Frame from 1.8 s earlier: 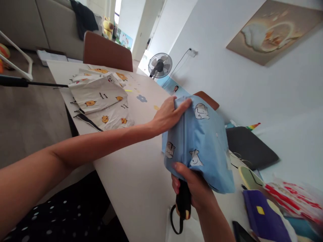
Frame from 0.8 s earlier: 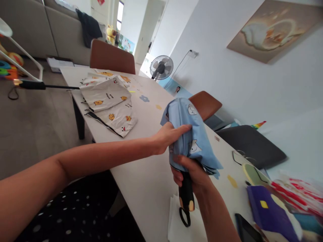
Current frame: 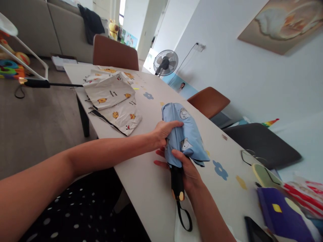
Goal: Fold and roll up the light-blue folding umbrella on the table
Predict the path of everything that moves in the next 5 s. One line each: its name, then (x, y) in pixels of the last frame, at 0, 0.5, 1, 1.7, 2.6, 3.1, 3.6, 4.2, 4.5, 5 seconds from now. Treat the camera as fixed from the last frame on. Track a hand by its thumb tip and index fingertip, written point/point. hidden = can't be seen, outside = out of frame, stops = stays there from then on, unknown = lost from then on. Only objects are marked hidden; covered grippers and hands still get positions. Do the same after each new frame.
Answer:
light-blue folding umbrella with cartoon print: (179, 140) (179, 141) (183, 142) (178, 141) (176, 144) (177, 154) (183, 151) (172, 144) (171, 144) (175, 141)
left hand: (183, 123)/(179, 125) (177, 111)/(172, 115) (170, 101)/(167, 110) (182, 116)/(181, 119) (176, 118)/(169, 116) (208, 175)/(210, 167) (192, 121)/(194, 121) (136, 139)/(139, 138) (133, 150)/(139, 146) (131, 147)/(133, 148)
right hand: (171, 149)/(167, 146) (169, 149)/(167, 152) (177, 149)/(171, 155) (168, 149)/(165, 154) (168, 152)/(165, 156) (164, 153)/(165, 155) (171, 150)/(169, 153) (174, 146)/(172, 155) (170, 152)/(171, 157) (177, 155)/(179, 163)

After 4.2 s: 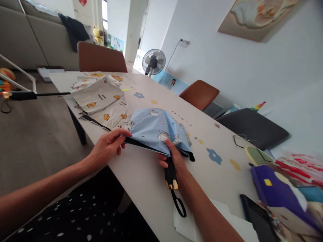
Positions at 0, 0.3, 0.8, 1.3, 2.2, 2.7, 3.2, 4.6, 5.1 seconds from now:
light-blue folding umbrella with cartoon print: (163, 136) (162, 136) (165, 133) (165, 133) (170, 138) (163, 139) (162, 136) (160, 140) (159, 140)
left hand: (127, 136)/(131, 135) (126, 146)/(133, 143) (124, 144)/(127, 146) (155, 132)/(156, 126) (173, 123)/(170, 121) (162, 118)/(162, 119) (158, 115)/(159, 118) (134, 104)/(138, 105) (155, 112)/(156, 114)
right hand: (165, 137)/(164, 146) (162, 144)/(164, 149) (168, 146)/(171, 153) (161, 151)/(163, 159) (159, 156)/(165, 171) (157, 156)/(160, 168) (157, 151)/(151, 149) (165, 153)/(159, 167) (150, 153)/(154, 167)

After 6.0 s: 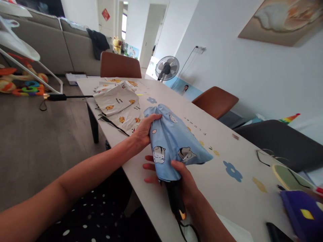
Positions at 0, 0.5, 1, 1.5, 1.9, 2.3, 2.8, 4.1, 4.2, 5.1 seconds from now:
light-blue folding umbrella with cartoon print: (169, 145) (175, 146) (169, 150) (175, 149) (177, 154) (179, 149) (170, 145) (175, 145) (175, 144) (169, 149)
left hand: (162, 116)/(166, 116) (169, 122)/(169, 124) (170, 133)/(169, 133) unknown
right hand: (171, 160)/(156, 155) (164, 164)/(165, 171) (160, 164)/(153, 162) (162, 162)/(166, 168) (159, 164)/(162, 168) (169, 158)/(168, 163) (176, 150)/(173, 163) (176, 165)/(183, 176) (175, 164)/(180, 173) (162, 173)/(174, 193)

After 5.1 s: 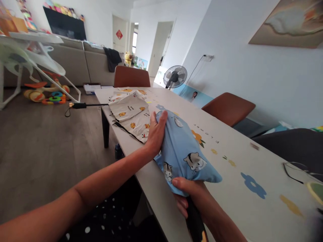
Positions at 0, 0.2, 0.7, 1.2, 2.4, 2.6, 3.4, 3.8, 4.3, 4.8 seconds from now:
light-blue folding umbrella with cartoon print: (180, 155) (187, 153) (188, 153) (184, 147) (188, 164) (184, 163) (182, 158) (173, 150) (175, 153) (180, 156)
right hand: (173, 178)/(186, 201) (174, 172)/(184, 189) (175, 174)/(186, 195) (172, 170)/(170, 166) unknown

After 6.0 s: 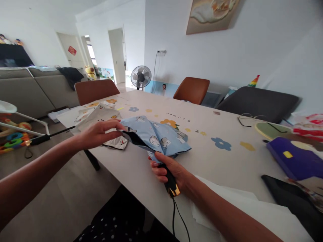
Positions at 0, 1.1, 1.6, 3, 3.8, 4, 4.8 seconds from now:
light-blue folding umbrella with cartoon print: (157, 141) (151, 142) (150, 146) (150, 146) (148, 145) (146, 147) (143, 150)
left hand: (121, 133)/(126, 132) (108, 152)/(113, 155) (108, 168)/(114, 170) (134, 126)/(136, 121) (138, 131)/(142, 128) (137, 133)/(141, 131) (126, 122)/(127, 122)
right hand: (153, 151)/(152, 158) (151, 157)/(158, 166) (153, 159)/(160, 164) (156, 179)/(170, 190) (142, 169)/(141, 171) (142, 169)/(141, 173) (137, 172)/(142, 176)

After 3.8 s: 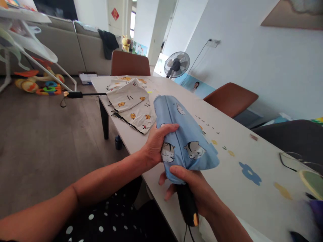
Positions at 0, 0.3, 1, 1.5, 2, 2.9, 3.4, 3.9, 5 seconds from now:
light-blue folding umbrella with cartoon print: (182, 144) (178, 145) (172, 145) (172, 147) (183, 148) (191, 148) (181, 148) (180, 145) (175, 152)
left hand: (178, 125)/(178, 122) (175, 126)/(176, 125) (162, 109)/(163, 109) (160, 111)/(161, 111) unknown
right hand: (170, 165)/(164, 165) (168, 165)/(163, 167) (160, 164)/(161, 169) (162, 174)/(158, 170) (169, 163)/(173, 169) (173, 160)/(175, 164) (188, 146)/(181, 163) (178, 155)/(182, 166) (184, 171)/(192, 188)

